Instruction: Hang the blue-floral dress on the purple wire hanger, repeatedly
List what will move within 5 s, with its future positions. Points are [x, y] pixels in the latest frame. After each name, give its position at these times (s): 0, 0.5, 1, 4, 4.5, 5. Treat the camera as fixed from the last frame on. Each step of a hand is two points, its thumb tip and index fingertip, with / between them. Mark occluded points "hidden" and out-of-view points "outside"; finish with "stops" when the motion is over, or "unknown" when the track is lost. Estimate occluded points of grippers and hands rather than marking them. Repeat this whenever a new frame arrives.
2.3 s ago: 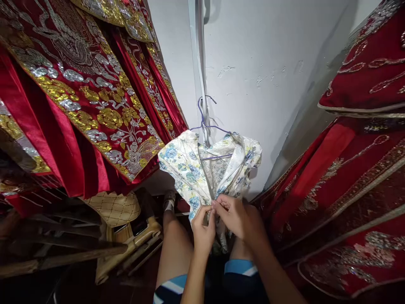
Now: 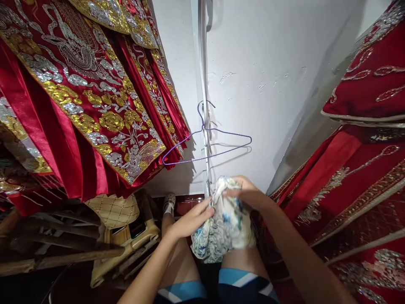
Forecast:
blue-floral white dress: [223, 221] [200, 198] [208, 186] [216, 185] [208, 186] [201, 189]
purple wire hanger: [206, 142] [206, 142] [206, 142] [229, 132] [211, 142] [208, 143]
left hand: [215, 207]/[217, 207] [170, 185]/[171, 187] [167, 173]/[172, 171] unknown
right hand: [223, 197]/[221, 195] [223, 157]/[223, 161] [229, 156]/[232, 161] [276, 143]/[272, 148] [263, 180]/[270, 176] [215, 206]/[218, 219]

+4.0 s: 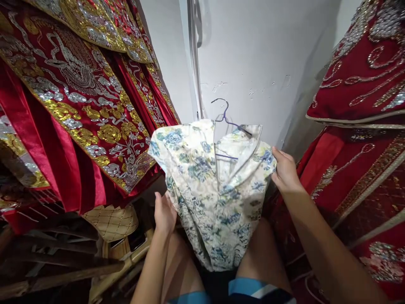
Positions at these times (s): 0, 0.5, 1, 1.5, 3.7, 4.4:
blue-floral white dress: [214, 190] [207, 191] [199, 195] [213, 187] [213, 231] [209, 208]
purple wire hanger: [223, 138] [206, 148] stops
right hand: [267, 146]/[265, 151] [259, 182]/[265, 178] [213, 211]/[218, 224] [212, 211]/[213, 222] [215, 209]/[209, 209] [221, 163]/[222, 167]

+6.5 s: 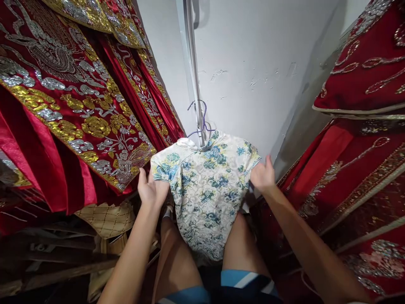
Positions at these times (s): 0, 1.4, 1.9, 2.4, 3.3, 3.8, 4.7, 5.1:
blue-floral white dress: [206, 190] hidden hidden [199, 197] [196, 191] [206, 182] [208, 186] [208, 185]
purple wire hanger: [202, 140] hidden hidden [197, 146] [184, 149] stops
right hand: [259, 149]/[246, 150] [224, 249]/[212, 216] [232, 231]/[221, 215] [218, 218]/[218, 210] [229, 217]/[227, 220] [225, 222]/[224, 226] [211, 143]/[212, 148] [212, 150]/[210, 155]

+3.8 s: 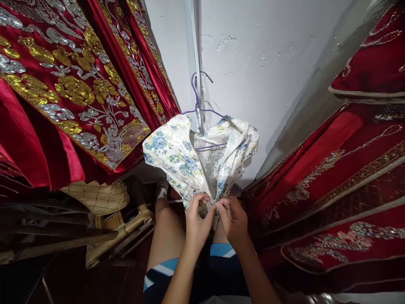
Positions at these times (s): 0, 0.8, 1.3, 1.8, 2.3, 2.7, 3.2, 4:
blue-floral white dress: [202, 165] [206, 169] [206, 167] [195, 166] [206, 167] [216, 184] [224, 220] [193, 177]
left hand: [212, 205]/[211, 201] [213, 192]/[213, 191] [207, 123]/[205, 129] [180, 105]/[183, 113] [149, 158]/[151, 167] [180, 183]/[183, 183] [229, 206]/[234, 188] [156, 158]/[156, 165]
right hand: [219, 204]/[218, 208] [213, 122]/[213, 128] [213, 130]/[211, 136] [203, 157]/[199, 161] [205, 174]/[205, 182] [240, 195]/[240, 198] [231, 190]/[221, 200] [211, 138]/[206, 136]

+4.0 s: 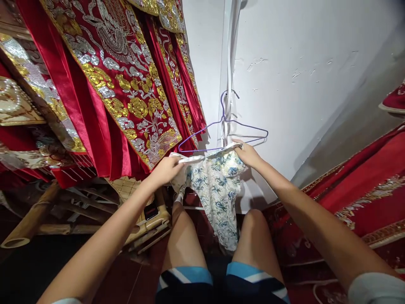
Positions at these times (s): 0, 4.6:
blue-floral white dress: [215, 184] [220, 177]
left hand: [185, 163]/[183, 169] [216, 204]/[213, 195]
right hand: [236, 148]/[230, 146] [236, 203]/[234, 215]

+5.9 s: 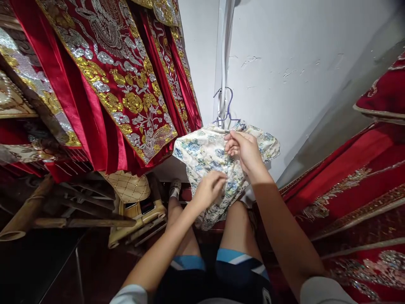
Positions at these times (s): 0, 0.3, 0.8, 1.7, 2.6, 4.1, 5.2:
blue-floral white dress: [221, 169] [218, 172] [219, 167] [231, 210] [207, 183] [219, 175] hidden
left hand: [222, 178]/[226, 179] [230, 130]/[232, 135] [172, 155]/[173, 152] [237, 187]/[243, 177] [173, 152]/[175, 161] [177, 140]/[175, 133] unknown
right hand: [228, 127]/[226, 139] [230, 130]/[229, 143] [222, 178]/[221, 191] unknown

